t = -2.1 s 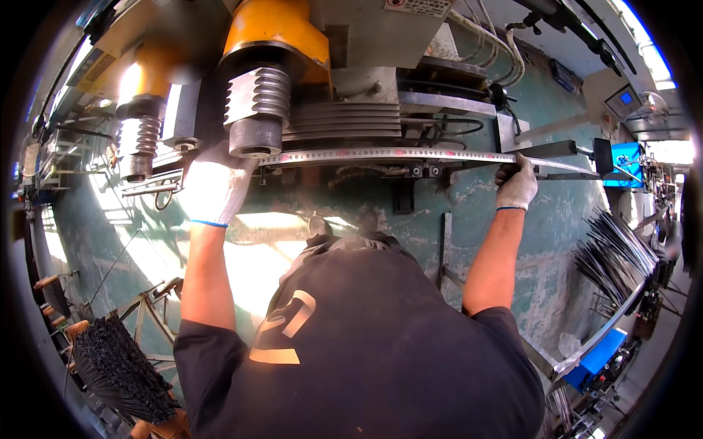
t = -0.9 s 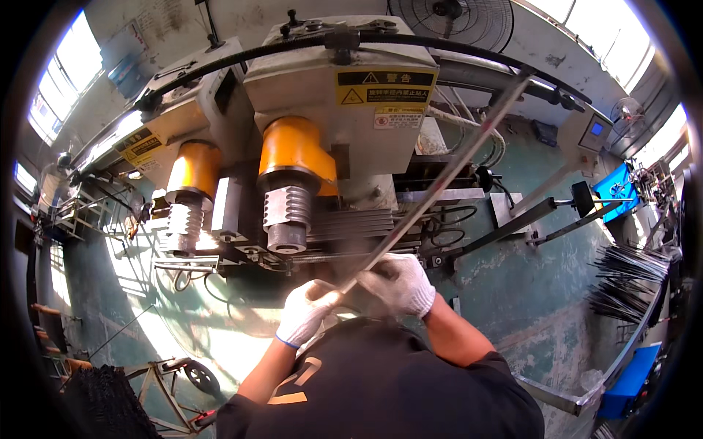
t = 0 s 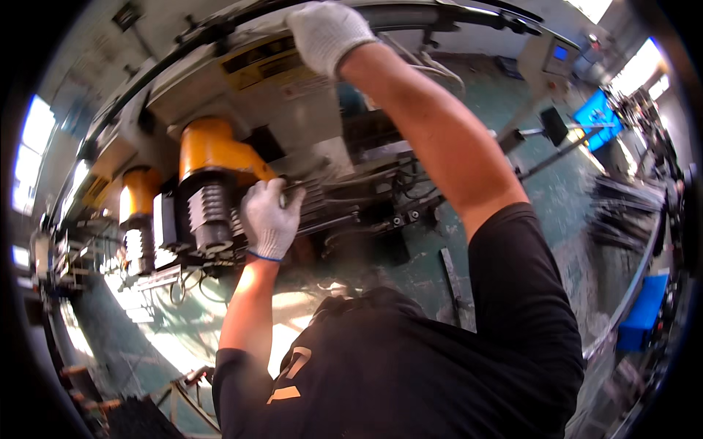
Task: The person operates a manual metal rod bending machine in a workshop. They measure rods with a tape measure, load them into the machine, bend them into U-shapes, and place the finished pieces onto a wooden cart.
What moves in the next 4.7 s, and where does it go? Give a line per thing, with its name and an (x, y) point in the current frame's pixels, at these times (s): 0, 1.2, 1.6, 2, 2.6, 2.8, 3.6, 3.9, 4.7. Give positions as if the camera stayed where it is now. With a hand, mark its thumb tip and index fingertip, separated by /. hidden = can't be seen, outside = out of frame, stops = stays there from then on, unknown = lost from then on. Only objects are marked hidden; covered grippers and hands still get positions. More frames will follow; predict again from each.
L-shaped hex key: hidden (571, 181) (580, 153) (559, 109) (530, 121) (527, 125) (530, 127) stops
left hand: (299, 193)/(283, 188) (522, 131)/(513, 131) (546, 119)/(535, 121) (548, 119)/(532, 119) (551, 133)/(533, 125) (553, 132)/(538, 123) stops
right hand: (302, 36)/(301, 33) (569, 193)/(567, 187) (584, 161)/(581, 158) (564, 114)/(561, 111) (535, 119)/(531, 124) (533, 124)/(531, 130) (538, 128)/(535, 131) (539, 128)/(535, 131) (533, 128)/(528, 132)

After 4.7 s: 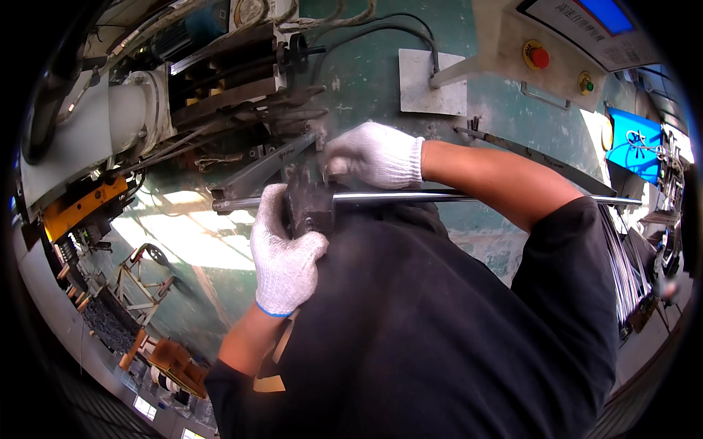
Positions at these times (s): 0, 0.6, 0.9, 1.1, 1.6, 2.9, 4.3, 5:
black metal stop block: (311, 203) (307, 201) (307, 202) (306, 202) (306, 202) (308, 200) (315, 187) (316, 193)
right hand: (330, 170)/(333, 164) (321, 170)/(323, 161) (322, 170)/(323, 161) (322, 169)/(323, 161) (321, 171)/(322, 161) (337, 166)/(348, 160) (350, 170)/(350, 164) (328, 145)/(329, 138)

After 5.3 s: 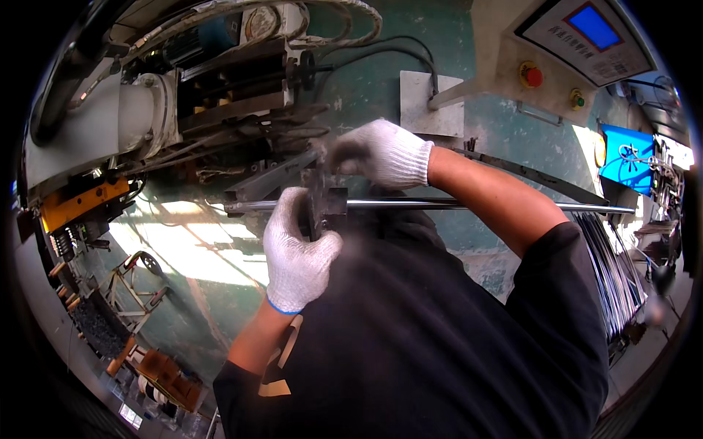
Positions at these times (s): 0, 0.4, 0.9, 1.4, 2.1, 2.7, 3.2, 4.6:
L-shaped hex key: (335, 173) (336, 178) (335, 179) (337, 179) (360, 171) (385, 158) (398, 111) hidden
black metal stop block: (325, 201) (325, 202) (324, 203) (324, 202) (324, 204) (320, 211) (314, 225) (314, 225)
left hand: (329, 232)/(322, 205) (329, 232)/(323, 204) (328, 232)/(323, 202) (326, 232)/(322, 203) (330, 229)/(321, 202) (326, 242)/(322, 206) (236, 248)/(238, 237) (144, 274)/(145, 270)
right hand: (345, 170)/(339, 166) (349, 175)/(336, 171) (352, 176)/(340, 174) (348, 180)/(343, 174) (390, 177)/(400, 176) (403, 160)/(408, 155) (422, 133)/(423, 137) unknown

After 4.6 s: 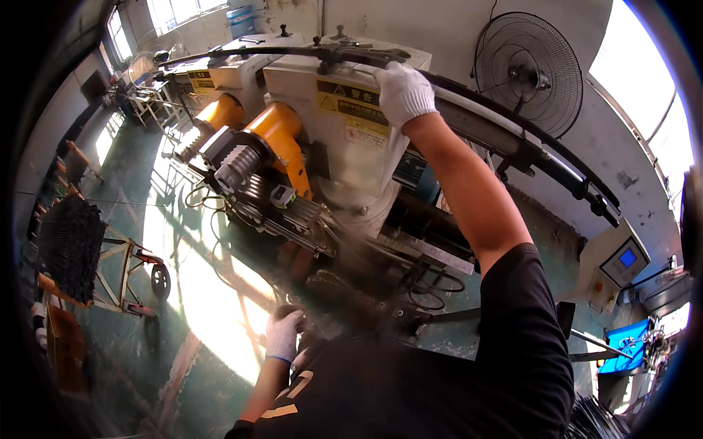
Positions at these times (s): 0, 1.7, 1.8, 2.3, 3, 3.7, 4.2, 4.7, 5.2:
green and black tape measure: (282, 196) (292, 277) (287, 276) (247, 266) (288, 273) (330, 261) (331, 251) (334, 238) (330, 238)
left hand: (301, 312)/(301, 309) (289, 288)/(303, 273) (286, 287)/(299, 272) (248, 277)/(254, 264) (228, 239)/(229, 234) (219, 209)/(219, 203) (232, 198)/(232, 189) (236, 193)/(237, 182) (238, 194)/(239, 179)
right hand: (387, 83)/(381, 80) (283, 276)/(297, 280) (280, 275)/(292, 279) (258, 269)/(268, 278) (461, 343)/(462, 340) (447, 300)/(432, 299) (461, 297)/(447, 295) (470, 293)/(453, 289) (472, 293)/(455, 290)

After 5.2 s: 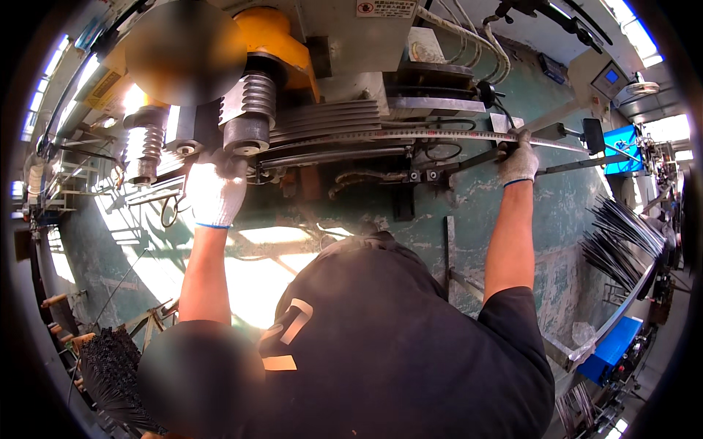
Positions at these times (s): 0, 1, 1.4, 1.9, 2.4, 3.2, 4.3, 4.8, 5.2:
green and black tape measure: (379, 135) (362, 163) (330, 209) (359, 90) hidden hidden hidden hidden hidden
left hand: (239, 161)/(228, 143) (264, 185)/(256, 170) (322, 188)/(329, 175) (315, 194)/(318, 158) (301, 244)/(305, 242) (208, 325)/(207, 317) (137, 406)/(135, 405) stops
right hand: (528, 129)/(510, 130) (513, 131)/(489, 134) (332, 214)/(348, 165) (343, 116)/(364, 39) outside outside (92, 361)/(88, 351) (91, 361)/(89, 349) (108, 368)/(107, 357)

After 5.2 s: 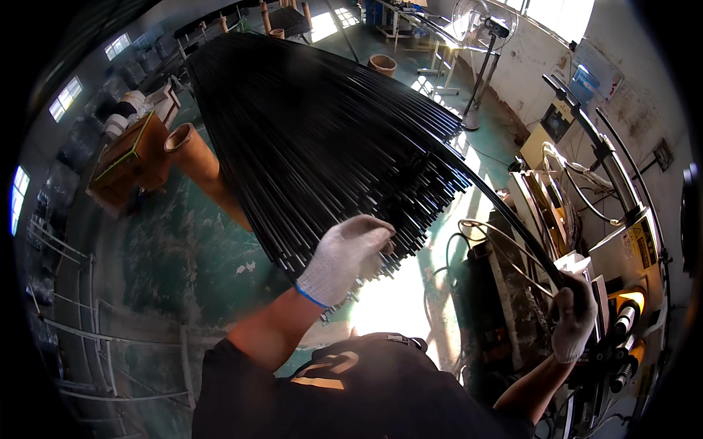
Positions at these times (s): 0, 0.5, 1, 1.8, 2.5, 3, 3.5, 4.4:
bunch of long black metal rods: (450, 162) (480, 246) (526, 348) (531, 364) (589, 378) (589, 357) (589, 353) (586, 348)
left hand: (382, 226)/(392, 230) (458, 212)/(475, 213) (533, 318)/(539, 323) (584, 345)/(587, 343) (603, 292)/(596, 304) (566, 216)/(565, 221) (560, 206)/(559, 211) (566, 223)/(562, 227)
right hand: (565, 286)/(561, 277) (574, 432)/(578, 420) (578, 422)/(572, 422) outside outside (590, 399)/(589, 403) (604, 364)/(600, 364) (603, 359)/(599, 358)

